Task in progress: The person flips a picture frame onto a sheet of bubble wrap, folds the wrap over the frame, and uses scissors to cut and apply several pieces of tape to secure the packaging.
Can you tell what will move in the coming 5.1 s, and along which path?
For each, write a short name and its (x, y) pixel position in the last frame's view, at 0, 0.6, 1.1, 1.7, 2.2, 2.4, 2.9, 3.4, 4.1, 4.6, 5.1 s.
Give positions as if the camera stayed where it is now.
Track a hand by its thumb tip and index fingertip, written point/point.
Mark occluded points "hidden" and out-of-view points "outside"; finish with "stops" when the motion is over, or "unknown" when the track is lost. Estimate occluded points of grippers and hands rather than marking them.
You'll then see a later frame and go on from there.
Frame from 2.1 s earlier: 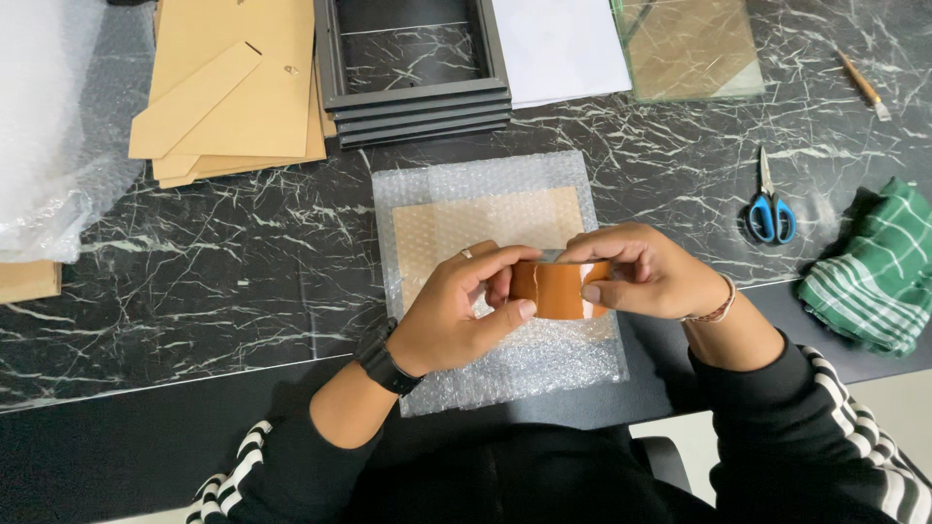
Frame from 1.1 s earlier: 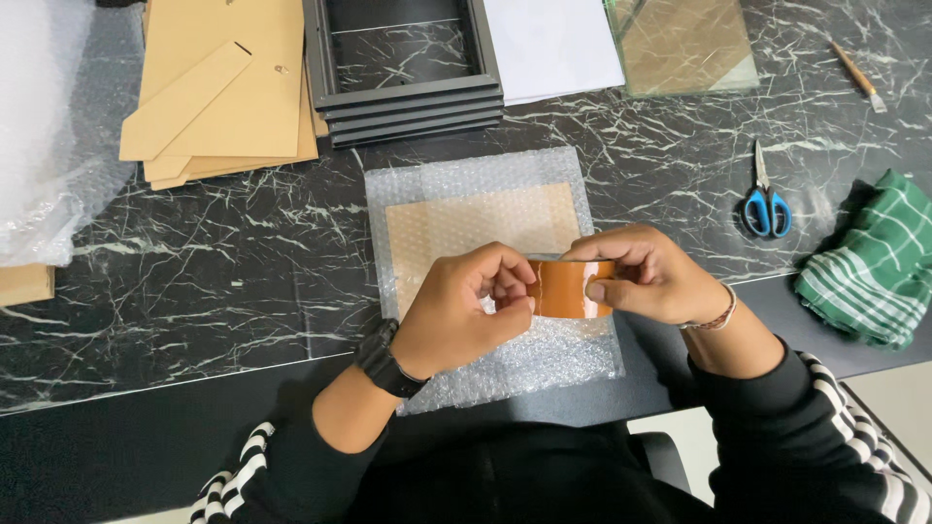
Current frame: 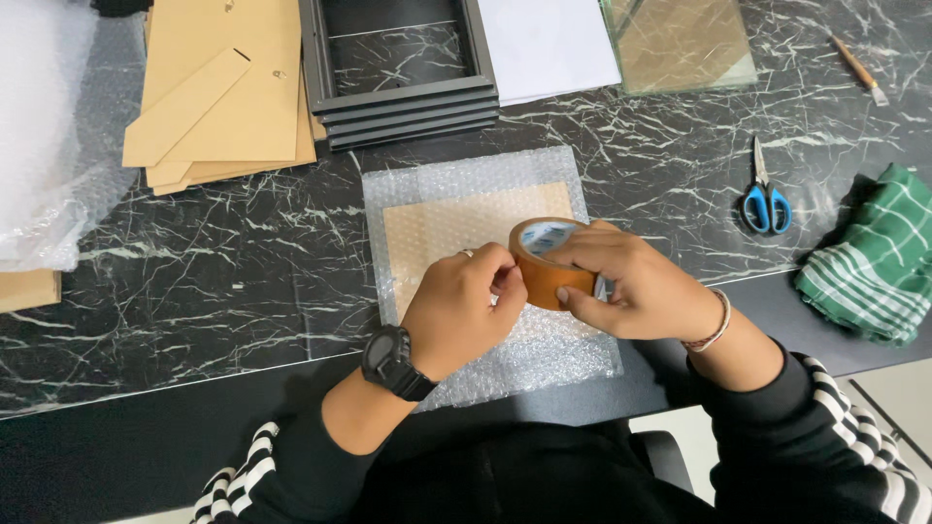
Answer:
roll of brown packing tape: (553, 262) (558, 275) (560, 276) (558, 291) (564, 284) (571, 282) (571, 271) (571, 287) (575, 261) stops
left hand: (519, 275)/(510, 283) (509, 283)/(502, 298) (515, 290)/(507, 302) (518, 305)/(504, 321) (538, 295)/(520, 309) (535, 288)/(521, 314) (531, 278)/(515, 292) (518, 296)/(513, 313) (541, 292)/(516, 285) (531, 284)/(522, 286) (526, 264)/(532, 255)
right hand: (559, 286)/(540, 279) (570, 302)/(551, 295) (570, 304)/(547, 292) (571, 315)/(545, 309) (580, 303)/(555, 294) (586, 303)/(562, 300) (583, 295)/(560, 287) (591, 299)/(566, 291) (586, 275)/(572, 266) (586, 274)/(567, 267) (578, 292)/(560, 278)

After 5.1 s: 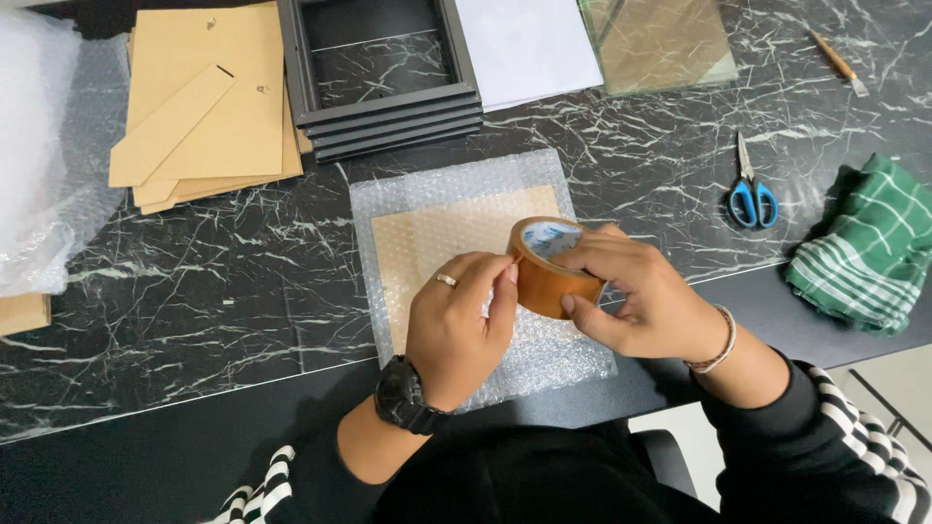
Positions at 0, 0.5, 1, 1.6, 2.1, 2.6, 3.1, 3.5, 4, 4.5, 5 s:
roll of brown packing tape: (556, 266) (559, 283) (557, 289) (556, 305) (542, 302) (556, 294) (544, 296) (540, 301) stops
blue-handled scissors: (748, 185) (748, 185) (748, 185) (748, 185) (748, 185) (750, 180) (745, 180) (655, 225) (608, 220) (574, 230) (565, 229)
left hand: (512, 269)/(517, 259) (509, 276)/(507, 280) (496, 270)/(498, 281) (474, 264)/(469, 254) (477, 252)/(507, 252) (565, 286)/(531, 259) (542, 295)/(523, 239) (539, 307)/(522, 247) (538, 316)/(527, 249) (546, 311)/(533, 245) (544, 309)/(533, 238)
right hand: (564, 295)/(546, 281) (568, 305)/(552, 292) (572, 310)/(553, 297) (584, 333)/(578, 317) (566, 329)/(560, 310) (732, 190)/(765, 197) (742, 206)/(762, 192) (679, 255)/(684, 242) (652, 255)/(639, 227) (612, 260)/(593, 231) (603, 253)/(592, 227)

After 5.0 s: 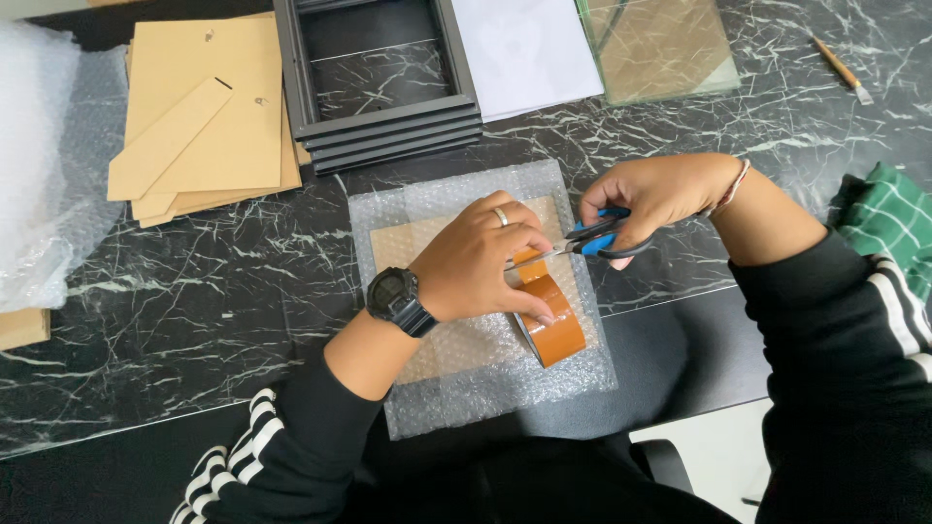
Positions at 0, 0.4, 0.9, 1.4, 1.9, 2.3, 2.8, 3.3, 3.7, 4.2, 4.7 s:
roll of brown packing tape: (546, 320) (543, 321) (545, 321) (551, 316) (555, 316) (548, 322) (648, 263) (780, 182) (784, 188) (788, 191) (758, 198)
blue-handled scissors: (572, 245) (572, 243) (578, 233) (680, 198) stops
small piece of brown tape: hidden hidden hidden (532, 243) (538, 247) (526, 245) (491, 245) (461, 260) (463, 259) (428, 264) (483, 323)
left hand: (552, 326)/(539, 254) (550, 321)/(538, 251) (553, 323)/(543, 242) (555, 318)/(555, 241) (554, 303)/(554, 233) (555, 310)/(543, 227) (500, 256)/(500, 234) (459, 258)/(461, 252) (462, 257)/(464, 252) (422, 264)/(428, 251) (476, 319)/(479, 306)
right hand: (610, 268)/(599, 241) (608, 262)/(604, 242) (606, 262)/(607, 240) (687, 225)/(710, 206) (584, 262)/(578, 248) (560, 315)/(551, 249) (637, 301)/(666, 254) (788, 187)/(799, 169) (782, 190)/(827, 153) (797, 204)/(855, 193) (493, 331)/(485, 313)

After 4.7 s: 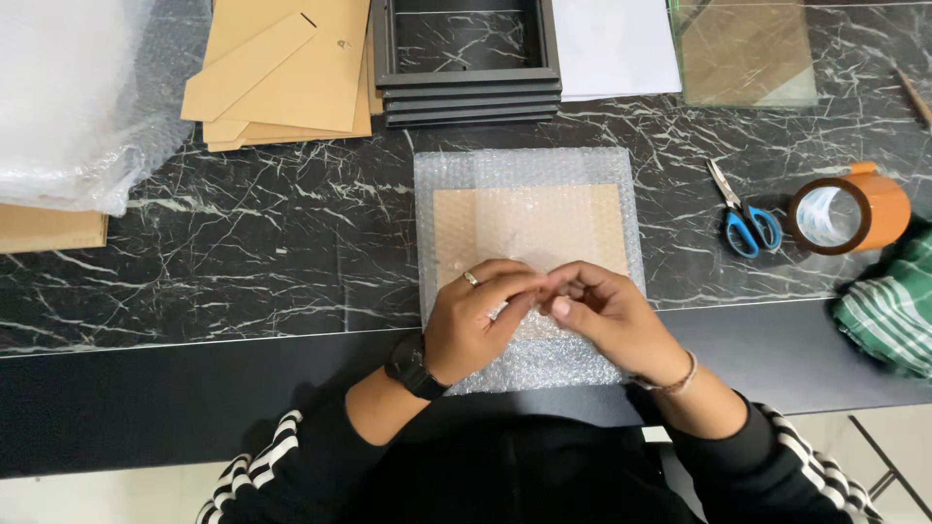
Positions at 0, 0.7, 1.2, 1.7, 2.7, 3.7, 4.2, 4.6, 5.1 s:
small piece of brown tape: (542, 295) (526, 304) (525, 279) (477, 251) (483, 244) (512, 269) (482, 268) (488, 253) (496, 260)
left hand: (538, 290)/(546, 276) (527, 309)/(523, 264) (503, 298)/(503, 268) (475, 260)/(469, 252) (489, 271)/(472, 234) (512, 267)/(506, 262) (474, 269)/(478, 265) (481, 258)/(481, 253) (490, 268)/(491, 265)
right hand: (549, 305)/(538, 288) (532, 308)/(524, 311) (537, 276)/(537, 281) (505, 261)/(501, 250) (495, 247)/(489, 246) (518, 276)/(511, 262) (738, 235)/(765, 231) (740, 240)/(771, 234) (750, 249)/(765, 277)

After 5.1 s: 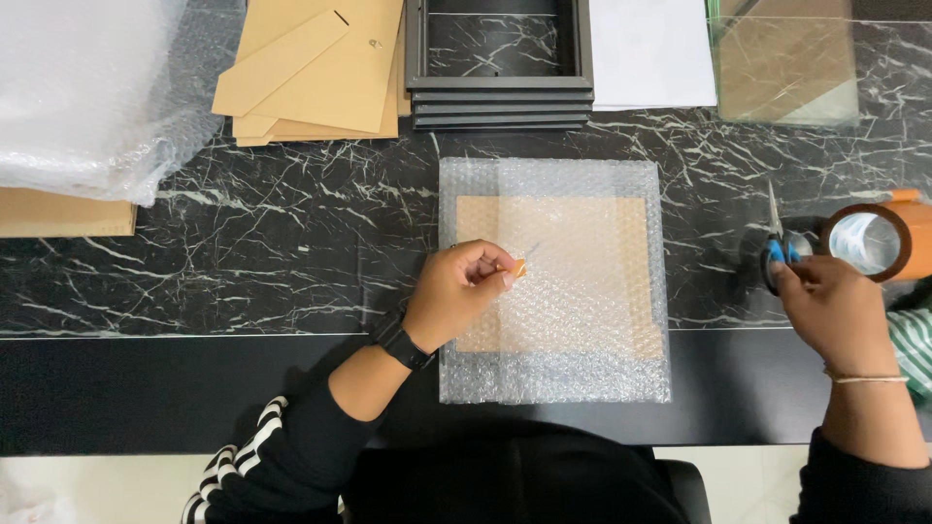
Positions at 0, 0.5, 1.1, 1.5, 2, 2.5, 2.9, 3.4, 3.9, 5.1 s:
blue-handled scissors: (779, 242) (598, 253) (564, 241) (564, 240) (590, 294) (580, 300) stops
small piece of brown tape: (518, 268) (550, 280) (545, 299) (556, 299) (547, 239) (557, 249) (556, 250) (555, 250) (552, 251) (549, 255)
left hand: (513, 276)/(514, 273) (562, 292)/(539, 259) (543, 299)/(543, 292) (553, 298)/(551, 298) (545, 245)/(543, 242) (559, 257)/(554, 254) (557, 258)/(553, 254) (559, 255)/(555, 253) (559, 257)/(552, 254) (555, 261)/(549, 259)
right hand: (778, 268)/(791, 298) (547, 289)/(571, 269) (540, 288)/(556, 260) (549, 284)/(562, 259) (589, 312)/(570, 328) (572, 326)/(562, 335) (568, 323)/(564, 338) (561, 324)/(570, 342) (563, 324)/(577, 346) (572, 326)/(579, 347)

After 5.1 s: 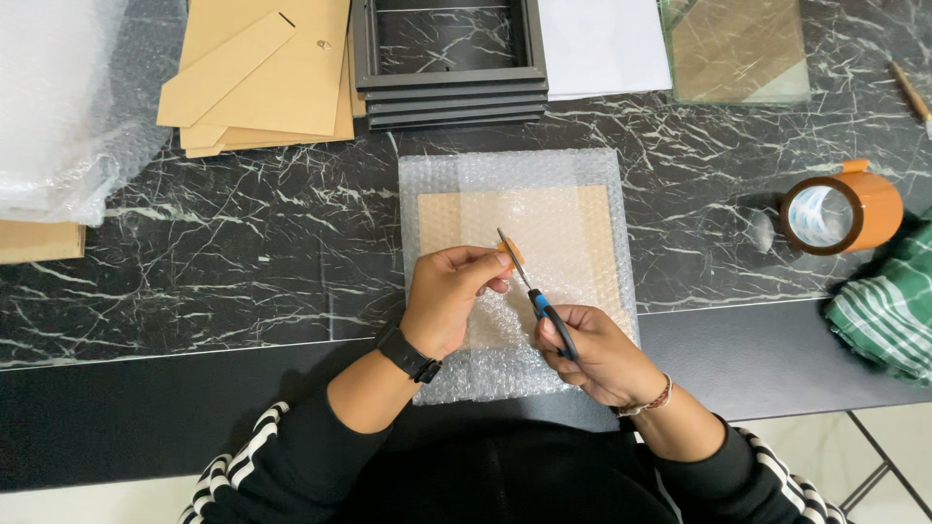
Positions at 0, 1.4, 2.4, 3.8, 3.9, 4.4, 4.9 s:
blue-handled scissors: (534, 297) (541, 315) (712, 229) (698, 230) stops
small piece of brown tape: (508, 252) (502, 217) (453, 207) (417, 191) (429, 198) (448, 204) (443, 210)
left hand: (513, 258)/(509, 255) (501, 267)/(501, 220) (458, 247)/(453, 205) (473, 258)/(417, 192) (466, 255)/(423, 203) (460, 257)/(450, 209) (454, 254)/(444, 220)
right hand: (537, 321)/(547, 341) (570, 326)/(559, 360) (708, 255)/(741, 259) (468, 243)/(460, 242) (463, 241)/(459, 237) (469, 250)/(470, 243) (470, 256)/(472, 251)

